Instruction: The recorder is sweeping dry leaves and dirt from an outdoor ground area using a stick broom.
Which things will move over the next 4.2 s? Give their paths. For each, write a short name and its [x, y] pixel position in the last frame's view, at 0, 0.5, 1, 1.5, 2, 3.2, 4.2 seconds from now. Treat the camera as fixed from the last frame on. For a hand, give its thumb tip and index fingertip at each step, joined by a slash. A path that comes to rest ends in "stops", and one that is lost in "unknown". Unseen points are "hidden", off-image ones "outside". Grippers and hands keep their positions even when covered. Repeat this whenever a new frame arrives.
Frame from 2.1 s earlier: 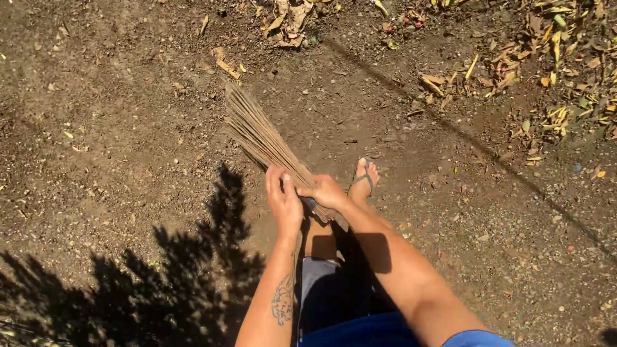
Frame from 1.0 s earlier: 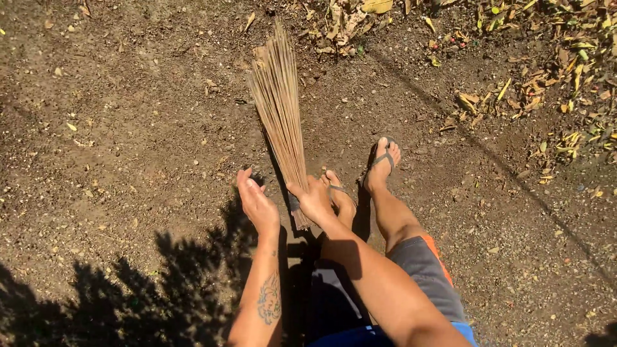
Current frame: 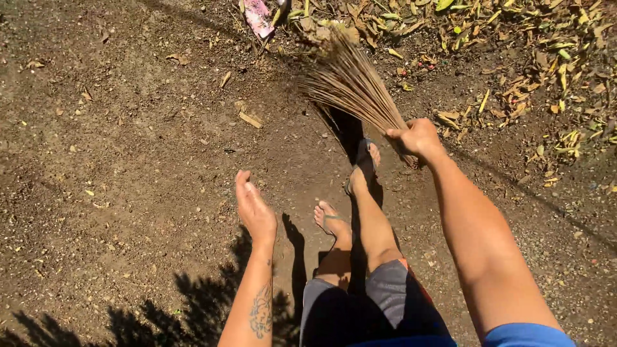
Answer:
stick broom: [364, 96] [450, 37] [310, 63] [255, 77] [222, 81] outside outside
pink wrapper: [257, 17] [257, 17] [265, 1] outside stops
crumpled white and grey scrap: [281, 6] [281, 6] [281, 6] [281, 6] [281, 6] outside hidden
pile of dry leaves: [540, 53] [584, 34] [523, 18] [523, 18] [523, 18] [523, 18] [600, 14]
left hand: [250, 184]/[248, 172] [283, 119]/[280, 110] [282, 96]/[250, 82] [241, 80]/[209, 67] [194, 90]/[165, 80] [188, 25]/outside outside
right hand: [389, 132]/[405, 130] [438, 102]/[445, 105] [323, 100]/[335, 109] [276, 130]/[287, 112] [243, 144]/[252, 138] outside/[336, 2] [457, 19]/[470, 30]

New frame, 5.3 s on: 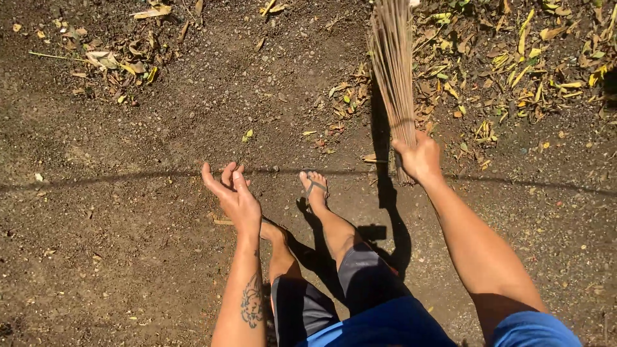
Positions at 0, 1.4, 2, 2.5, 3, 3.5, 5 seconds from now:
stick broom: [396, 82] [365, 184] [408, 179] [492, 165] [460, 175] [496, 182] [594, 171]
pile of dry leaves: [492, 58] [502, 116] [502, 116] [556, 132] [548, 120] [505, 43] [505, 43]
left hand: [235, 173]/[205, 163] [314, 251]/[298, 240] [343, 249]/[328, 236] [366, 247]/[352, 234] [400, 249]/[383, 235] [448, 254]/[429, 243] [547, 264]/[526, 267]
right hand: [395, 143]/[411, 131] [389, 226]/[389, 213] [435, 224]/[438, 209] [499, 214]/[504, 205] [487, 202]/[493, 195] [525, 224]/[521, 211] outside

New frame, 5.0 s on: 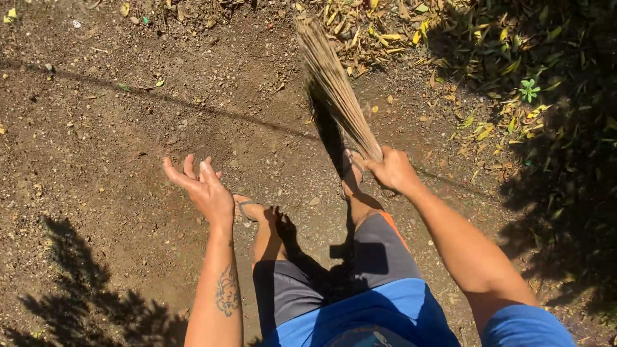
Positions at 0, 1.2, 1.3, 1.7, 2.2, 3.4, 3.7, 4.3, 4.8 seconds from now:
stick broom: [338, 94] [377, 56] [337, 96] [371, 87] [471, 21] [259, 138] [295, 72] [155, 167] [98, 53]
pile of dry leaves: [405, 29] [439, 5] [430, 10] [430, 10] outside outside stops
left hand: [203, 164]/[164, 159] [270, 148]/[240, 149] [271, 150]/[241, 150] [283, 137]/[250, 134] [295, 129]/[263, 122] [230, 165]/[198, 168] [198, 181]/[172, 182] [150, 212]/[144, 209] [53, 189]/[52, 187]
right hand: [365, 163]/[380, 157] [396, 106]/[401, 101] [376, 148]/[378, 140] [395, 141]/[400, 138] [476, 78]/[484, 81] [293, 171]/[299, 164] [320, 110]/[332, 112] [193, 198]/[199, 190] [130, 124]/[145, 116]

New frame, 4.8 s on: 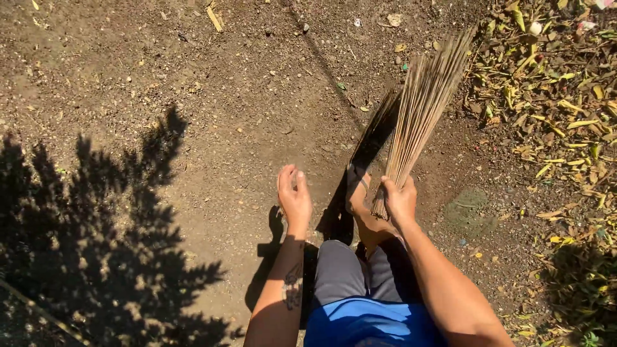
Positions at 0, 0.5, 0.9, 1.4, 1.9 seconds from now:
stick broom: [419, 120] [304, 149] [287, 55] outside outside
left hand: [300, 173]/[295, 166] [217, 116]/[205, 108] [127, 74]/[120, 64] outside outside
right hand: [386, 177]/[394, 174] [322, 178]/[335, 156] [273, 120]/[281, 122] [217, 45]/[229, 42] outside

